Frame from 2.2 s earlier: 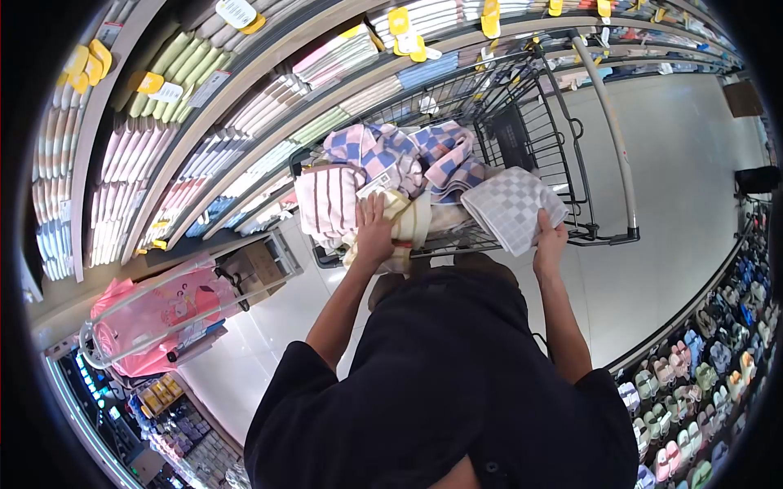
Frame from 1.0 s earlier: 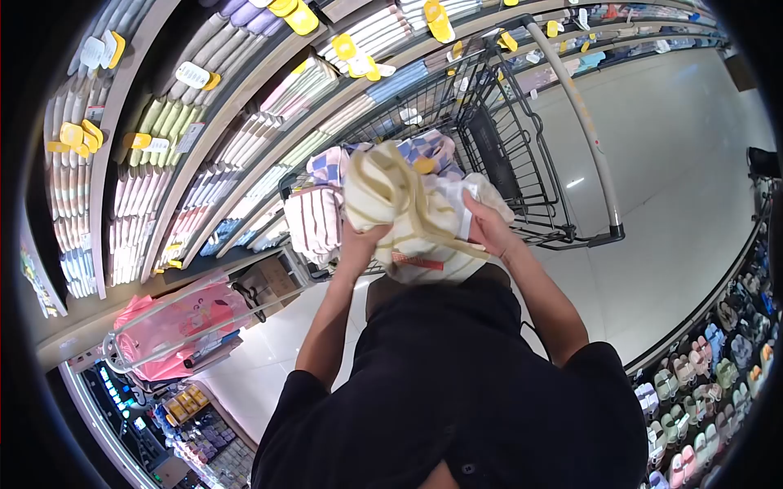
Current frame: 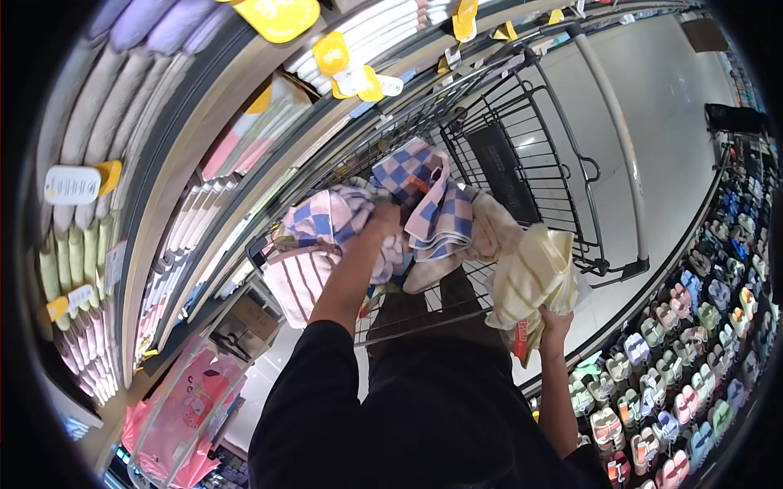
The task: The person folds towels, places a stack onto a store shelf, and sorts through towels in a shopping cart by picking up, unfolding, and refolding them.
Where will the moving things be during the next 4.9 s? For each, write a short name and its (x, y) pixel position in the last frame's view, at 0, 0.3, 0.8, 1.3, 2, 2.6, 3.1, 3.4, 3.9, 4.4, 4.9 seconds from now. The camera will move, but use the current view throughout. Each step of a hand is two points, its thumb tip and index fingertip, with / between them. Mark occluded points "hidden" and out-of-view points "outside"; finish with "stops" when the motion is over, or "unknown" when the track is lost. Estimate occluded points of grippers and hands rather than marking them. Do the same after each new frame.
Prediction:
gray checkered towel: (575, 287) (576, 284) (575, 285) (574, 289) (578, 292) (492, 287) (543, 310) (523, 320) (486, 307) hidden hidden
gray checkered towel: hidden hidden hidden hidden hidden (465, 244) (453, 230) (400, 225) (312, 271) (319, 350) (321, 311)
cream towel with yellow stripes: (533, 281) (529, 275) (529, 274) (528, 279) (533, 284) (539, 287) (591, 337) (574, 319) (529, 270) (444, 242) (455, 243)
cream towel with yellow stripes: hidden hidden hidden hidden hidden (487, 224) (491, 232) (454, 214) (345, 228) (329, 311) (338, 284)
pink and blue checkered towel: (333, 218) (345, 222) (363, 214) (363, 214) (363, 214) (363, 214) (363, 214) (363, 214) hidden hidden hidden
pink and blue checkered towel: (426, 196) (426, 196) (429, 188) (437, 192) (490, 175) stops
beige checkered towel: (434, 269) (434, 269) (434, 269) (434, 269) (447, 256) (415, 205) (496, 189) (496, 189) hidden hidden hidden
beige checkered towel: (492, 226) (492, 226) (492, 226) (492, 226) (492, 226) (438, 164) (471, 171) stops
left hand: (397, 225)/(392, 215) (401, 257)/(396, 245) (435, 197)/(435, 181) (399, 231)/(397, 217) (465, 219)/(465, 210) (445, 225)/(447, 200) (441, 228)/(436, 212) (384, 223)/(384, 203) (298, 281)/(299, 261) (309, 366)/(296, 337) (310, 321)/(300, 302)
right hand: (539, 306)/(553, 287) (537, 302)/(551, 285) (534, 306)/(548, 289) (535, 306)/(546, 290) (536, 311)/(552, 292) (544, 308)/(557, 287) (576, 350)/(581, 326) (578, 329)/(584, 301) (559, 281)/(532, 268) (463, 240)/(446, 243) (477, 251)/(460, 260)

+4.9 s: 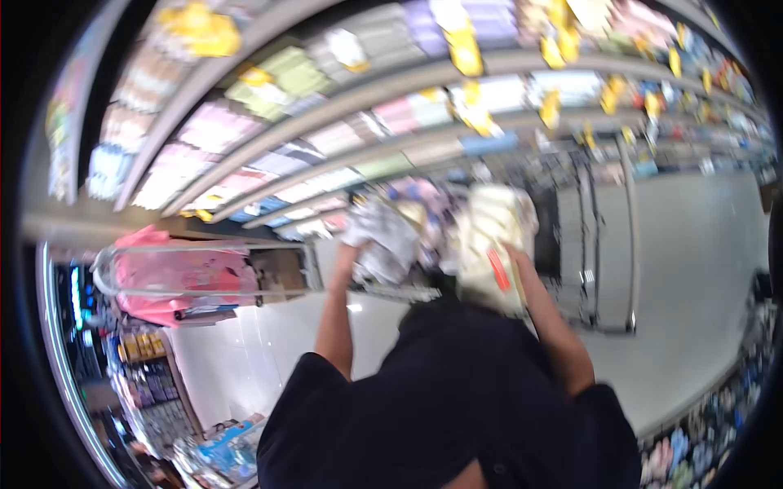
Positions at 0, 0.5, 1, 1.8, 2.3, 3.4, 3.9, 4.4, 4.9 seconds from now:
gray checkered towel: hidden hidden hidden (577, 257) (510, 238) (529, 281) (590, 243) (573, 256) (573, 255)
gray checkered towel: (382, 238) (390, 230) (338, 237) (406, 195) (358, 226) (494, 274) (581, 311) (564, 309) (566, 306)
cream towel with yellow stripes: (493, 242) (489, 242) (479, 228) (535, 249) (484, 213) stops
cream towel with yellow stripes: (410, 218) (402, 219) (391, 220) (481, 232) (481, 232) hidden hidden hidden hidden
pink towel with brown stripes: (411, 207) (411, 207) (411, 207) (411, 207) (411, 207) (411, 207) (389, 225) (447, 255) (469, 276)
left hand: (369, 240)/(368, 231) (384, 235)/(377, 221) (339, 230)/(352, 208) (377, 196)/(387, 185) (338, 236)/(343, 222) (478, 303)/(500, 295) (435, 242)/(420, 219) (480, 268)/(478, 266) (491, 246)/(496, 235)
right hand: (505, 245)/(492, 250) (506, 241)/(495, 235) (496, 231)/(485, 227) (548, 246)/(543, 240) (524, 228)/(519, 225) (522, 279)/(523, 272) (596, 327)/(603, 312) (589, 319)/(594, 313) (590, 320)/(595, 313)

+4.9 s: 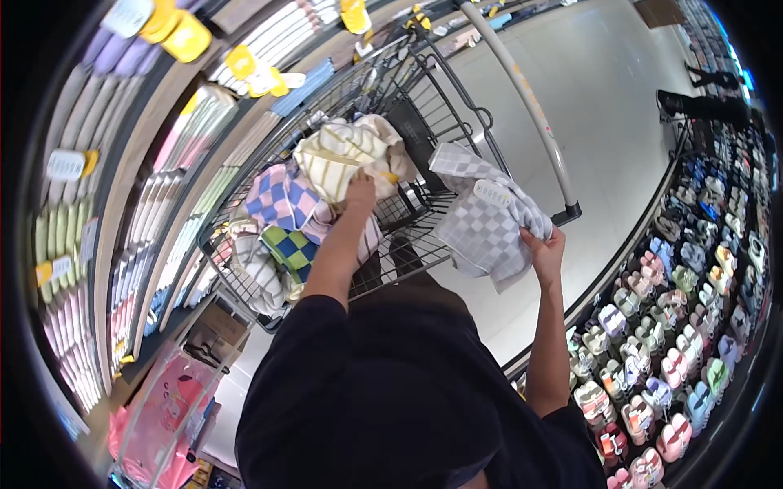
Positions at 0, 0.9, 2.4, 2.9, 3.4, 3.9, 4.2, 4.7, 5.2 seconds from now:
gray checkered towel: (465, 166) (468, 198) (548, 214) (315, 267) (211, 322) (230, 289) (266, 253) (327, 250) (231, 304)
gray checkered towel: (487, 232) (435, 258) (445, 295) (338, 321) (282, 342) (291, 334) (309, 286) (351, 243) (298, 289)
cream towel with yellow stripes: (336, 156) (336, 156) (336, 156) (336, 156) (285, 205) (283, 194) stops
beige checkered towel: (382, 175) (395, 229) (455, 226) (291, 340) (269, 305) (252, 275) (244, 259) (234, 268) (224, 278)
beige checkered towel: (385, 137) (385, 137) (367, 181) (269, 321) (214, 364) (227, 251) (235, 235) (284, 237) (222, 306)
gray and white striped towel: hidden hidden hidden (383, 158) (383, 158) (370, 143) (372, 154) (360, 177) (313, 172)
left hand: (369, 193)/(367, 177) (424, 294)/(430, 279) (287, 201)/(299, 181) (276, 322)/(275, 302) (225, 343)/(228, 330) (238, 331)/(232, 320) (269, 262)/(273, 257) (320, 251)/(318, 236) (249, 306)/(235, 287)
right hand: (522, 229)/(524, 219) (444, 235)/(424, 229) (489, 249)/(484, 236) (303, 344)/(275, 305) (304, 207)/(305, 204) (363, 158)/(370, 154) (408, 135)/(390, 134) (356, 131)/(339, 141) (386, 133)/(384, 137)

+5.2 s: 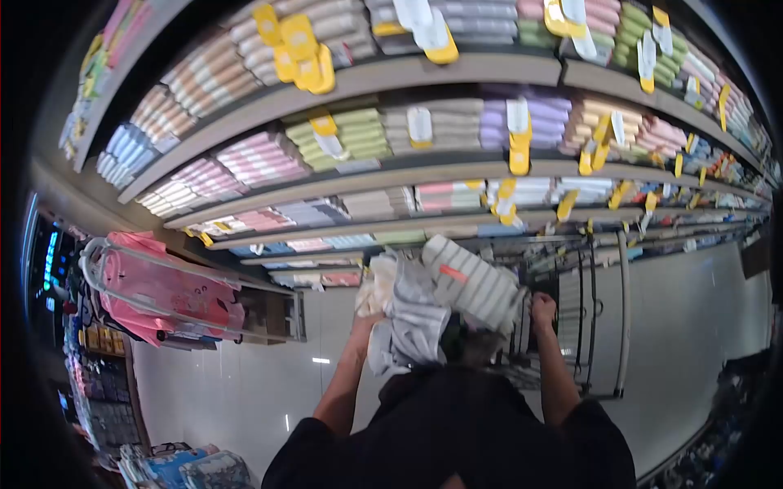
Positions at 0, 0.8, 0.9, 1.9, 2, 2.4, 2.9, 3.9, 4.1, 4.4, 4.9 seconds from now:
gray checkered towel: (414, 300) (523, 287) (530, 296) (530, 296) (530, 296) (518, 298) (513, 296) (504, 311) (495, 309) (456, 311) (449, 299)
gray checkered towel: (398, 345) hidden hidden (491, 343) stops
beige checkered towel: (377, 287) (507, 312) (508, 312) (436, 295) (426, 298) (439, 291) (439, 291) (439, 291) (439, 291) hidden hidden
beige checkered towel: (368, 300) (452, 325) (450, 328) (423, 320) (406, 309) (409, 314) (389, 299) stops
left hand: (386, 317)/(384, 299) (430, 326)/(439, 304) (431, 322)/(439, 304) (405, 325)/(411, 319) (392, 319)/(396, 311) (421, 338)/(421, 330) (412, 322)/(416, 317) (407, 362)/(412, 361) (408, 354)/(411, 347) (433, 317)/(427, 300) (429, 303)/(436, 303)
right hand: (535, 292)/(531, 294) (501, 332)/(512, 324) (505, 331)/(513, 329) (463, 323)/(460, 315) (488, 317)/(495, 301) (510, 330)/(513, 319) (501, 321)/(505, 309) (504, 309)/(503, 303) (504, 320)/(506, 311) (498, 316)/(504, 300) (450, 357)/(458, 321)

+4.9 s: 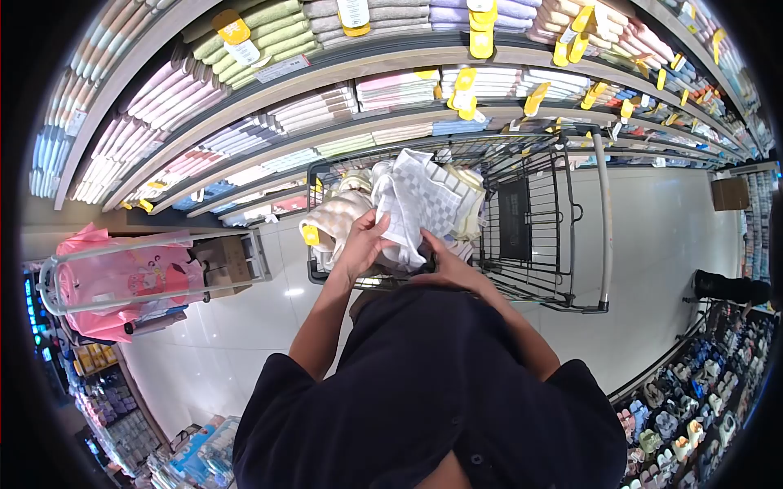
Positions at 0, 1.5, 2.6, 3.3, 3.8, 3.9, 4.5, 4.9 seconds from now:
gray checkered towel: (410, 208) (419, 245) (416, 286) (414, 262) (402, 246) (402, 245) (417, 232) (429, 190)
left hand: (387, 214)/(394, 214) (421, 229)/(441, 198) (195, 246)/(202, 241) (323, 263)/(320, 271) (363, 210)/(355, 212) (363, 213)/(356, 216) (339, 205)/(341, 193) (334, 159)/(338, 154)
right hand: (419, 275)/(423, 231) (456, 225)/(446, 188) (656, 322)/(642, 276) (518, 270)/(508, 241) (448, 243)/(451, 232) (445, 242)/(449, 231) (481, 231)/(483, 222) (523, 202)/(523, 195)

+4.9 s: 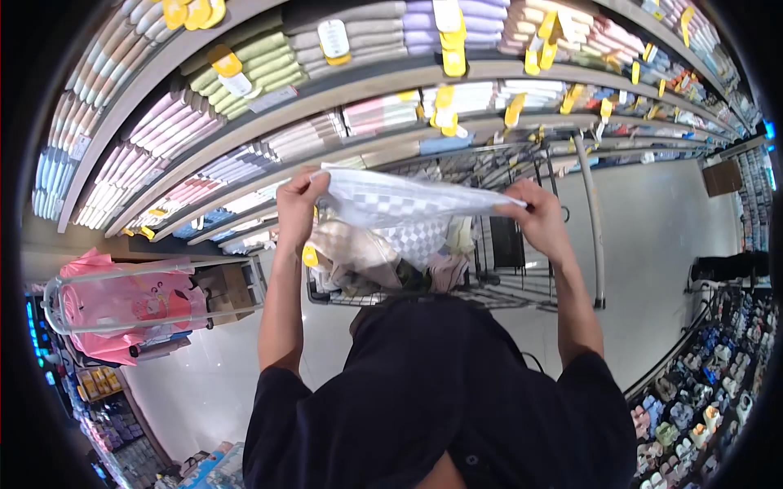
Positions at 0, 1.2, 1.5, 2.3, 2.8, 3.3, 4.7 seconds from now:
gray checkered towel: (410, 202) (418, 226) (420, 227) (426, 222) (435, 222) (443, 213) (447, 195)
left hand: (324, 181)/(328, 176) (343, 195)/(340, 184) (340, 198)/(336, 189) (339, 201)/(334, 190) (350, 205)/(345, 192) (354, 206)/(355, 196) (345, 175)/(343, 160)
right hand: (503, 207)/(503, 200) (505, 254)/(502, 251) (511, 247)/(504, 238) (516, 225)/(514, 218) (539, 210)/(536, 204) (548, 207)/(545, 202) (548, 190)/(559, 187)

